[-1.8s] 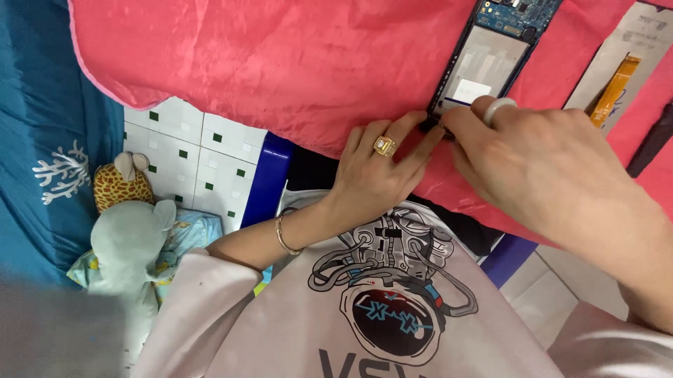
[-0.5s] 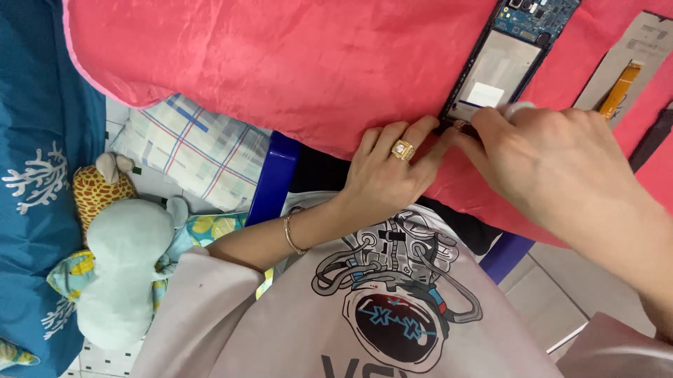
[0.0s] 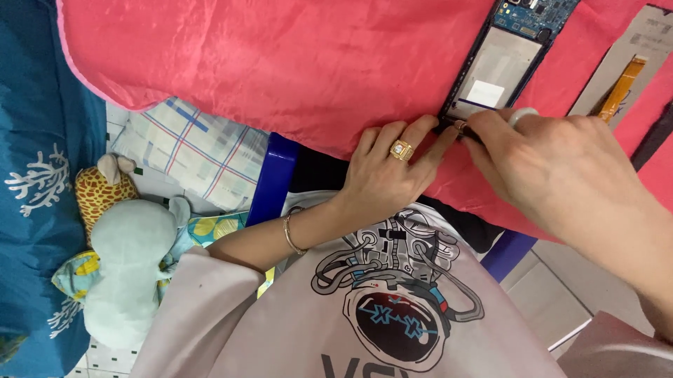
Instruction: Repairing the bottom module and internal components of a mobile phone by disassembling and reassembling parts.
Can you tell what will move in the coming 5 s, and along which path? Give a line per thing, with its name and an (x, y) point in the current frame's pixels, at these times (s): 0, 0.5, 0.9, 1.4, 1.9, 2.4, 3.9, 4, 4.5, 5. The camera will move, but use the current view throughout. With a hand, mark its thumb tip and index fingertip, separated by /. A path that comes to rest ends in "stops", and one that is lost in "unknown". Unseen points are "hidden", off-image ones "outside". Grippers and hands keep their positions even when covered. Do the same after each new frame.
black precision screwdriver with silver collar: (473, 134) (503, 140) (505, 147) (498, 146) (544, 168) outside (553, 135) (553, 132) (595, 99) (615, 109)
left hand: (436, 151)/(450, 123) (437, 151)/(454, 122) (435, 152)/(456, 123) (437, 150)/(453, 123) (463, 147)/(475, 118) (485, 142)/(501, 135) (468, 162)/(476, 158) (466, 162)/(470, 157) (506, 133)/(510, 128) (517, 117)/(524, 114)
right hand: (482, 138)/(491, 115) (501, 131)/(513, 129) (500, 149)/(510, 137) (491, 145)/(503, 131) (527, 167)/(529, 152) (635, 174)/(654, 153) (556, 148)/(551, 128) (547, 144)/(553, 121) (585, 111)/(603, 89) (607, 114)/(628, 88)

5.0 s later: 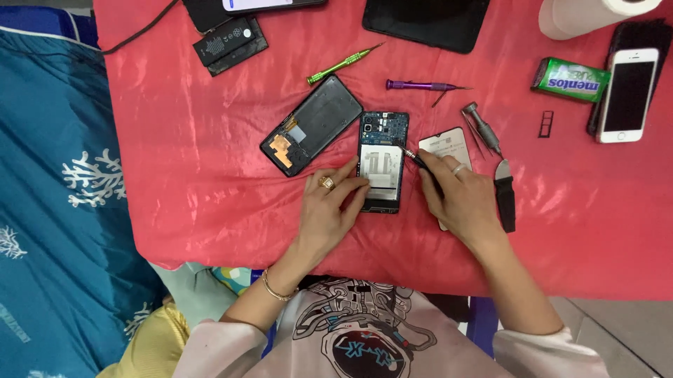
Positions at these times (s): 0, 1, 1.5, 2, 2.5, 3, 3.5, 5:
black precision screwdriver with silver collar: (423, 166) (490, 153) (432, 230) (422, 225) (423, 228) (421, 228) (414, 226) (365, 196)
left hand: (365, 186)/(367, 183) (377, 214)/(375, 205) (371, 212)/(372, 210) (376, 212)/(377, 211) (376, 222)/(378, 214) (375, 219)/(377, 217) (372, 217)/(370, 211) (344, 198)/(344, 188)
right hand: (423, 169)/(419, 154) (484, 154)/(483, 136) (422, 233)/(418, 222) (410, 227)/(407, 217) (416, 235)/(410, 220) (408, 233)/(407, 222) (404, 230)/(403, 217) (377, 208)/(371, 191)

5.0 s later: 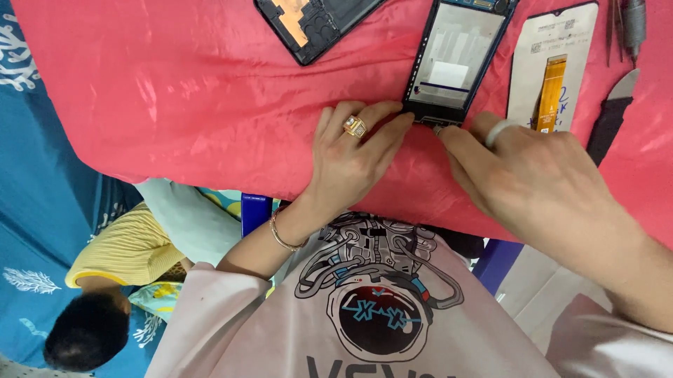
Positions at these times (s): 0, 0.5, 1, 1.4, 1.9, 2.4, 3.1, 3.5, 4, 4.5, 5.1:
black precision screwdriver with silver collar: (444, 132) (432, 129) (436, 133) (431, 128) (438, 136) (441, 132) (467, 143) (472, 142) (478, 142) (479, 153) (490, 154)
left hand: (403, 127)/(408, 112) (401, 131)/(410, 112) (400, 131)/(405, 113) (396, 129)/(402, 114) (396, 131)/(402, 113) (400, 129)/(412, 95) (400, 126)/(414, 96) (402, 126)/(413, 96) (402, 127)/(413, 94) (411, 133)/(416, 121) (422, 139)/(426, 125)
right hand: (460, 155)/(456, 126) (468, 154)/(458, 136) (443, 146)/(475, 150) (469, 149)/(452, 121) (450, 150)/(458, 131) (446, 141)/(482, 148) (461, 147)/(466, 124) (461, 147)/(466, 128) (468, 148)/(468, 130) (466, 158)/(466, 135) (476, 164)/(476, 137)

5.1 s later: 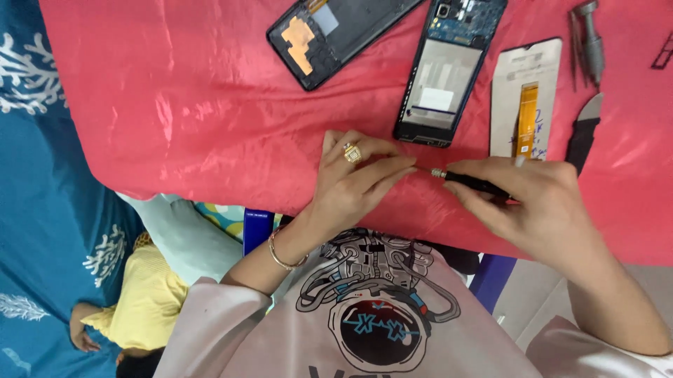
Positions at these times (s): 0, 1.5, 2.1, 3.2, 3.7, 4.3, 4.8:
black precision screwdriver with silver collar: (471, 182) (494, 182) (498, 161) (496, 133) (518, 136) (512, 127) (460, 122)
left hand: (410, 169)/(412, 157) (424, 173)/(432, 164) (359, 98)/(354, 89) (364, 97)/(343, 30) (367, 106)/(335, 17) (357, 119)/(325, 27) (349, 118)/(314, 32)
right hand: (459, 190)/(458, 167) (474, 187)/(466, 182) (478, 169)/(476, 146) (480, 145)/(488, 111) (499, 147)/(514, 119) (498, 129)/(517, 112) (446, 129)/(455, 107)

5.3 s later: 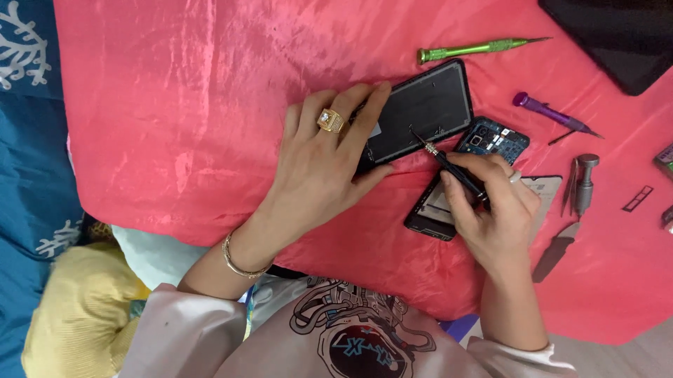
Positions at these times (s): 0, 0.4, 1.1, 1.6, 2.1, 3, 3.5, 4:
black precision screwdriver with silver collar: (456, 171) (460, 170) (458, 179) (488, 187) (477, 180) (503, 180) (532, 192) (567, 268)
left hand: (387, 162)/(384, 87) (398, 155)/(397, 104) (406, 141)/(409, 132) (407, 132)/(414, 130) (403, 150)/(408, 146) (443, 163)/(441, 163) (442, 147)/(446, 143) (484, 217)/(497, 214)
right hand: (446, 174)/(454, 159) (449, 175)/(459, 157) (445, 182)/(454, 164) (478, 184)/(478, 174) (468, 182)/(472, 168) (482, 181)/(491, 162) (510, 185)/(520, 169) (542, 260)/(555, 247)

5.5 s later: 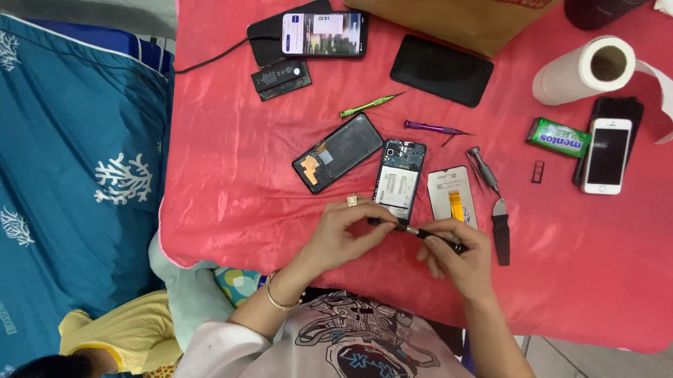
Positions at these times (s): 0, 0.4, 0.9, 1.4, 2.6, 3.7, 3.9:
black precision screwdriver with silver collar: (435, 239) (430, 241) (435, 234) (433, 237) (428, 207) (419, 204) (415, 203)
left hand: (391, 227)/(393, 222) (386, 233)/(390, 228) (338, 171)/(339, 154) (293, 88)/(287, 46) (379, 215)/(381, 197) stops
right hand: (431, 239)/(425, 230) (428, 242)/(422, 234) (431, 235)/(424, 225) (429, 238)/(422, 229) (421, 210)/(419, 196) (412, 204)/(411, 193) (411, 206)/(407, 194)

